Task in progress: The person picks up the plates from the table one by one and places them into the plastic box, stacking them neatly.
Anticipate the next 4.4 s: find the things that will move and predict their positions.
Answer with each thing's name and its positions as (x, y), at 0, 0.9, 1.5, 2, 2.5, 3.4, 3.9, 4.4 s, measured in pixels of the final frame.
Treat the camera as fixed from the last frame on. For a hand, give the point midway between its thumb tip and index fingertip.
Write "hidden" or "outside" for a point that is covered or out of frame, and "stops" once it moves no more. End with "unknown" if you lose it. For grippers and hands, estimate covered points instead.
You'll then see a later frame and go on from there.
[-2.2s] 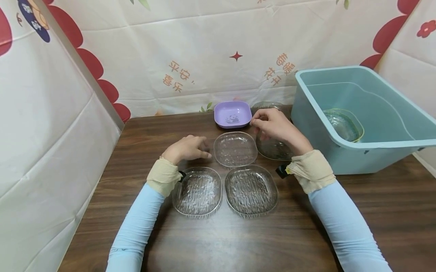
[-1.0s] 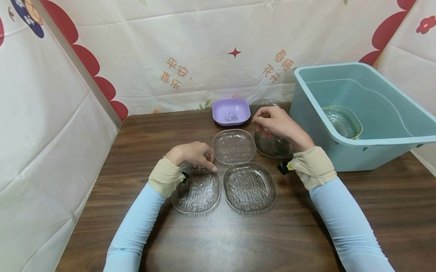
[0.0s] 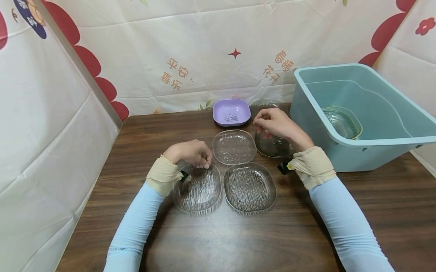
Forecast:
clear textured plate: (198, 187) (206, 175) (221, 166) (229, 154) (234, 142) (238, 139) (253, 128) (261, 122)
left hand: (213, 167) (219, 153) (222, 146) (222, 140) (222, 134) stops
right hand: (261, 122) (259, 127) (257, 128) (255, 119) (253, 122) (253, 123) (266, 110) (274, 104)

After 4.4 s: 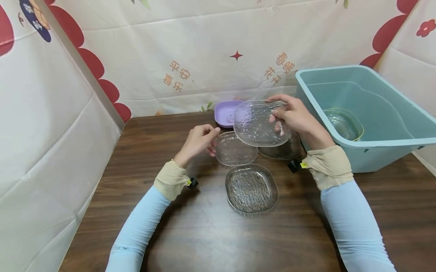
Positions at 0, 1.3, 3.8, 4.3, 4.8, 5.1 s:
clear textured plate: (262, 123) (298, 92) hidden hidden (339, 126) (339, 126)
right hand: (275, 106) (309, 69) unknown

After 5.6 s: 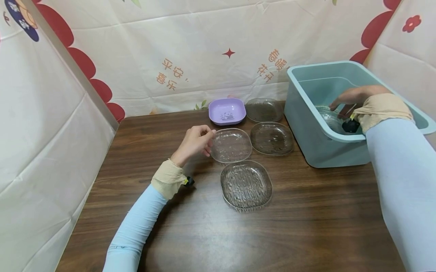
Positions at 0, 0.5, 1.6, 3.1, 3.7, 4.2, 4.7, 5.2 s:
clear textured plate: (231, 146) (231, 146) (231, 146) (231, 146) (231, 146) (227, 146) (221, 147) (220, 147)
left hand: (222, 135) (222, 136) (221, 134) (217, 134) (215, 144) (213, 141) (211, 142) (210, 143)
right hand: (340, 108) (335, 104) (336, 80) (263, 115) (266, 112) (266, 113) stops

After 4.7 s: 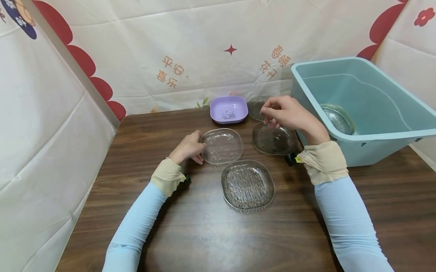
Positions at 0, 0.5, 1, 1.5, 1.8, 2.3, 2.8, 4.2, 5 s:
clear textured plate: (222, 147) (221, 146) (222, 144) (225, 141) (228, 137) (233, 134) (234, 135) (240, 127) (253, 110)
left hand: (212, 141) (211, 142) (210, 140) (215, 136) (216, 132) (220, 129) (221, 130) (221, 122) (226, 130)
right hand: (268, 113) (268, 115) (266, 116) (267, 116) (263, 118) (255, 119) (252, 125) (258, 116) (273, 97)

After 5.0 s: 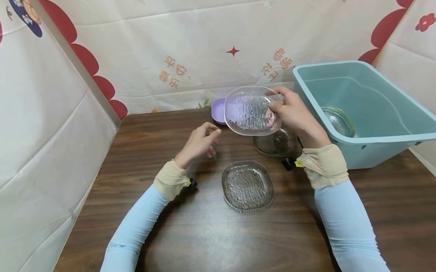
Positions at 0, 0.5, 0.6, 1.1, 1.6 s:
clear textured plate: (254, 111) (264, 98) (270, 93) (304, 62) (332, 54)
right hand: (274, 99) (287, 86) (293, 80) (330, 50) (352, 45)

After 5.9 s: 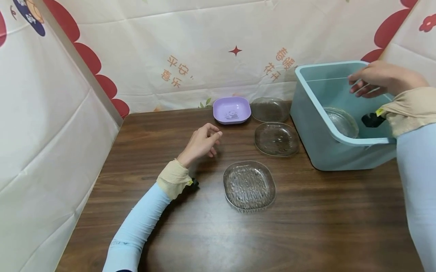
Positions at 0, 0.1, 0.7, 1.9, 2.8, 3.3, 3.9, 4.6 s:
left hand: (228, 132) (228, 132) (228, 132) (233, 145) (240, 155) (245, 161) (243, 167) (241, 166)

